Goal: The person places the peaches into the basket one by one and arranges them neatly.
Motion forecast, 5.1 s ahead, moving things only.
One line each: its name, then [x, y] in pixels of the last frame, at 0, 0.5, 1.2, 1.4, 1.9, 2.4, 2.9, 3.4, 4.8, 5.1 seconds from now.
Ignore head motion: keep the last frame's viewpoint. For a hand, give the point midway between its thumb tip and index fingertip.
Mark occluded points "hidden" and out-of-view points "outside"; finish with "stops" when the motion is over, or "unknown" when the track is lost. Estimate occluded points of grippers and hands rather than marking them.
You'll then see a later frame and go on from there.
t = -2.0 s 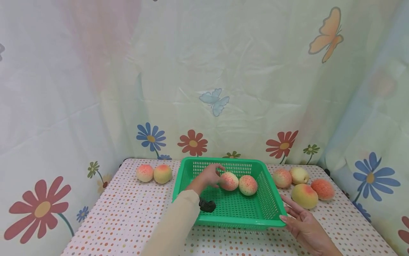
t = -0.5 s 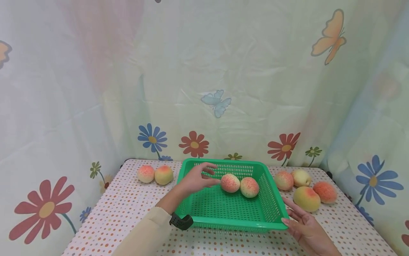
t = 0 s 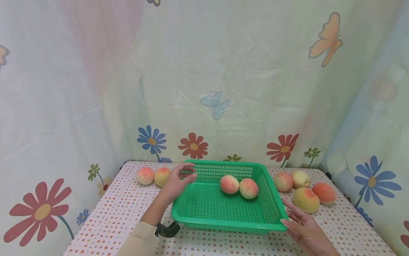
left hand: [204, 170] [190, 171] [169, 171] [164, 169] [153, 168] [150, 169] [151, 171] [153, 172] stops

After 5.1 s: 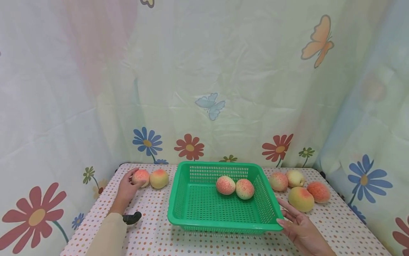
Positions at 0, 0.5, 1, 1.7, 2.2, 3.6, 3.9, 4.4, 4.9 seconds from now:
pink peach: [141, 178] [140, 179] [138, 181] [140, 183] [143, 183] [153, 181] [157, 179] [162, 176] [172, 172]
left hand: [150, 174] [149, 174] [148, 176] [148, 179] [153, 180] [163, 178] [167, 177] [173, 173] [181, 168]

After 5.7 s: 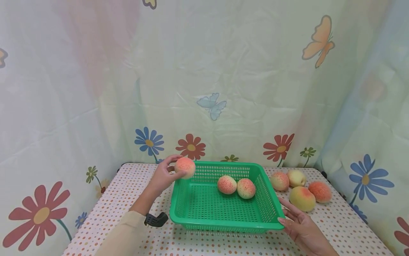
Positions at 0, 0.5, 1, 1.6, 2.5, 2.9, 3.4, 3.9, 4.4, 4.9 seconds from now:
pink peach: [185, 168] [193, 167] [198, 168] [204, 171] [207, 173] [209, 177] [209, 181] [209, 183] stops
left hand: [193, 164] [202, 163] [208, 164] [213, 167] [216, 169] [217, 173] [217, 176] stops

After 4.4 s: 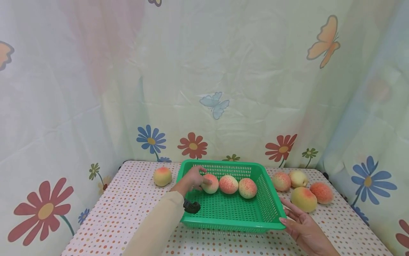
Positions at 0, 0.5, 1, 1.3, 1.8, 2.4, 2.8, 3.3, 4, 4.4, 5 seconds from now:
left hand: [218, 177] [217, 177] [216, 173] [213, 171] [207, 171] [191, 170] [182, 170] [174, 171] [168, 169] stops

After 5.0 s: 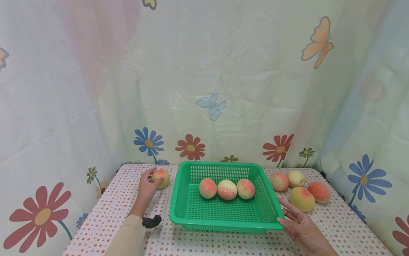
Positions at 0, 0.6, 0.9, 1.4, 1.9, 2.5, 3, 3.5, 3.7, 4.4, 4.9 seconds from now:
yellow peach with red tip: [161, 178] [161, 178] [161, 179] [160, 178] [160, 180] [161, 184] [161, 185] [161, 184] [162, 184] [164, 180] [171, 178]
left hand: [168, 173] [169, 173] [170, 174] [170, 174] [170, 176] [171, 179] [172, 181] [172, 180] [172, 179] [175, 177] [181, 174]

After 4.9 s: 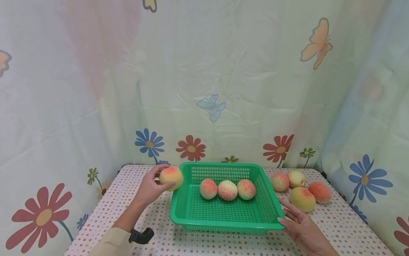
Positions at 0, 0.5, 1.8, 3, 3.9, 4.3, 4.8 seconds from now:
yellow peach with red tip: [171, 178] [179, 176] [200, 177] [216, 176] [230, 184] [237, 189] [246, 194]
left hand: [182, 175] [189, 172] [210, 174] [226, 173] [241, 180] [247, 186] [256, 192]

